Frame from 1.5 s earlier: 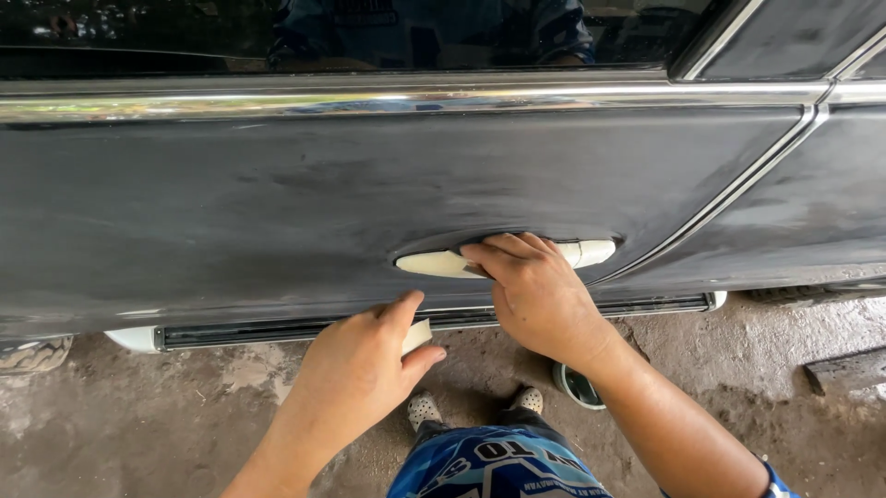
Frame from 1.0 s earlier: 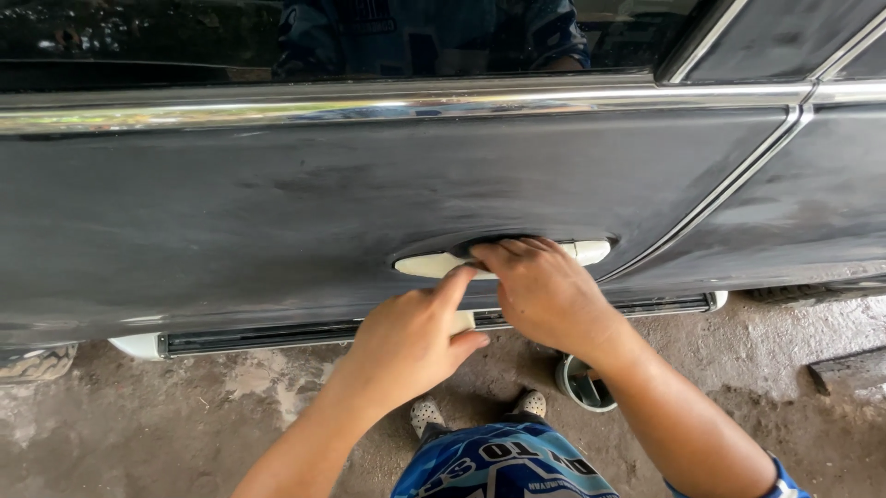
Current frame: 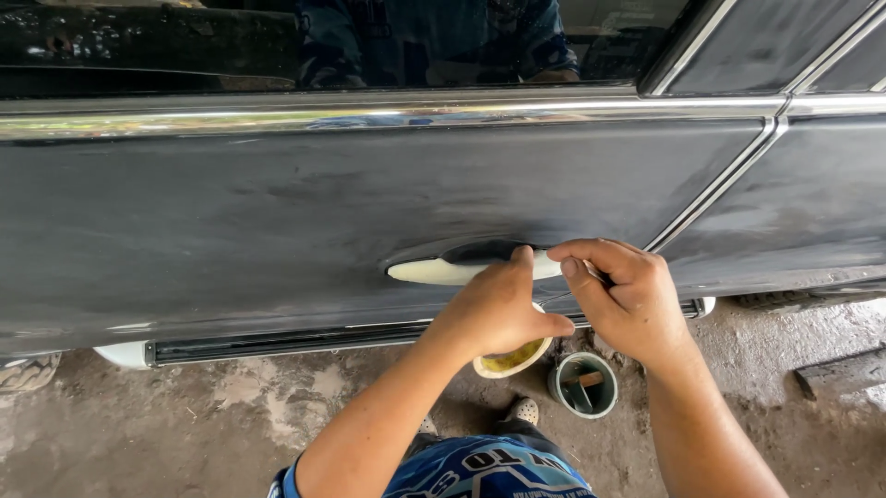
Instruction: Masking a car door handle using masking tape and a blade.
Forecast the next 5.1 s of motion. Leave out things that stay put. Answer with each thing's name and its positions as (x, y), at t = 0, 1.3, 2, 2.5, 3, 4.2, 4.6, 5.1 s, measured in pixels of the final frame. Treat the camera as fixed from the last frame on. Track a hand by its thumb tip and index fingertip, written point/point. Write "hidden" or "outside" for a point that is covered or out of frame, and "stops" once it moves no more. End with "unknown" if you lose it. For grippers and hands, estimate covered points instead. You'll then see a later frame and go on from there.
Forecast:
roll of cream masking tape: (511, 344) (521, 335) (526, 323) (570, 389) (506, 417) (495, 359) (495, 356) (501, 361)
short piece of masking tape: hidden hidden hidden (571, 272) (559, 322) (488, 269) (496, 267) (496, 267)
left hand: (569, 335)/(520, 254) (553, 346)/(516, 265) (527, 342)/(517, 341) (554, 351)/(529, 303) (457, 357)/(531, 340) (549, 321)/(505, 264) (552, 323)/(508, 264) (551, 336)/(495, 265)
right hand: (571, 263)/(559, 250) (575, 299)/(560, 289) (533, 352)/(528, 314) (577, 370)/(550, 333) (565, 342)/(567, 332) (513, 252)/(546, 254) (512, 250)/(548, 253) (506, 254)/(536, 260)

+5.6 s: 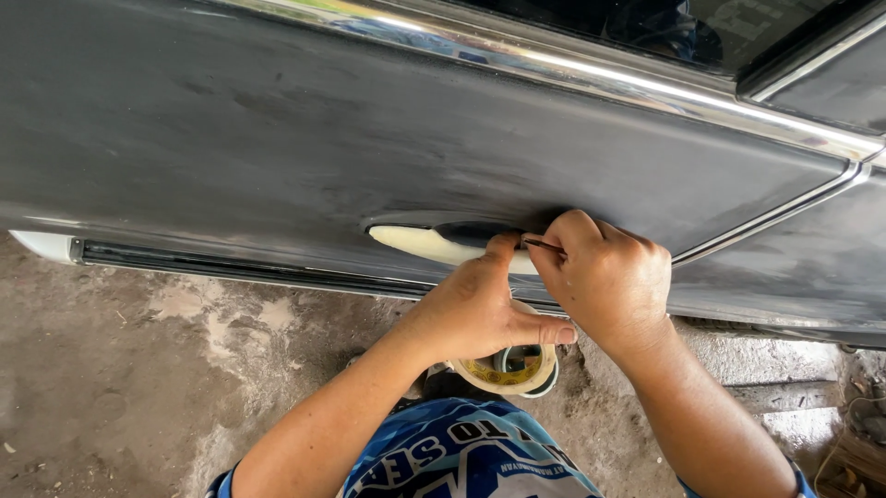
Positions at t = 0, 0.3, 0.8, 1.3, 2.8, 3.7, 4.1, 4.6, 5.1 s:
roll of cream masking tape: (504, 360) (504, 359) (493, 349) (495, 347) (477, 366) (489, 385) (492, 415) (471, 430) (455, 424)
small thin dark blade: (543, 246) (539, 241) (545, 241) (625, 278) hidden hidden (531, 425) (501, 448) hidden
left hand: (569, 341)/(511, 240) (572, 343)/(509, 237) (570, 342)/(522, 247) (556, 341)/(526, 250) (433, 314)/(468, 296) (432, 312)/(426, 298) (435, 309)/(430, 297) (457, 422)/(456, 403) (399, 424)/(395, 426)
right hand: (539, 235)/(564, 249) (539, 231)/(564, 246) (540, 236)/(574, 248) (606, 268)/(600, 245) (521, 366)/(491, 352) (495, 414)/(493, 374) (515, 423)/(500, 402) (485, 448)/(480, 419) (439, 446)/(448, 430)

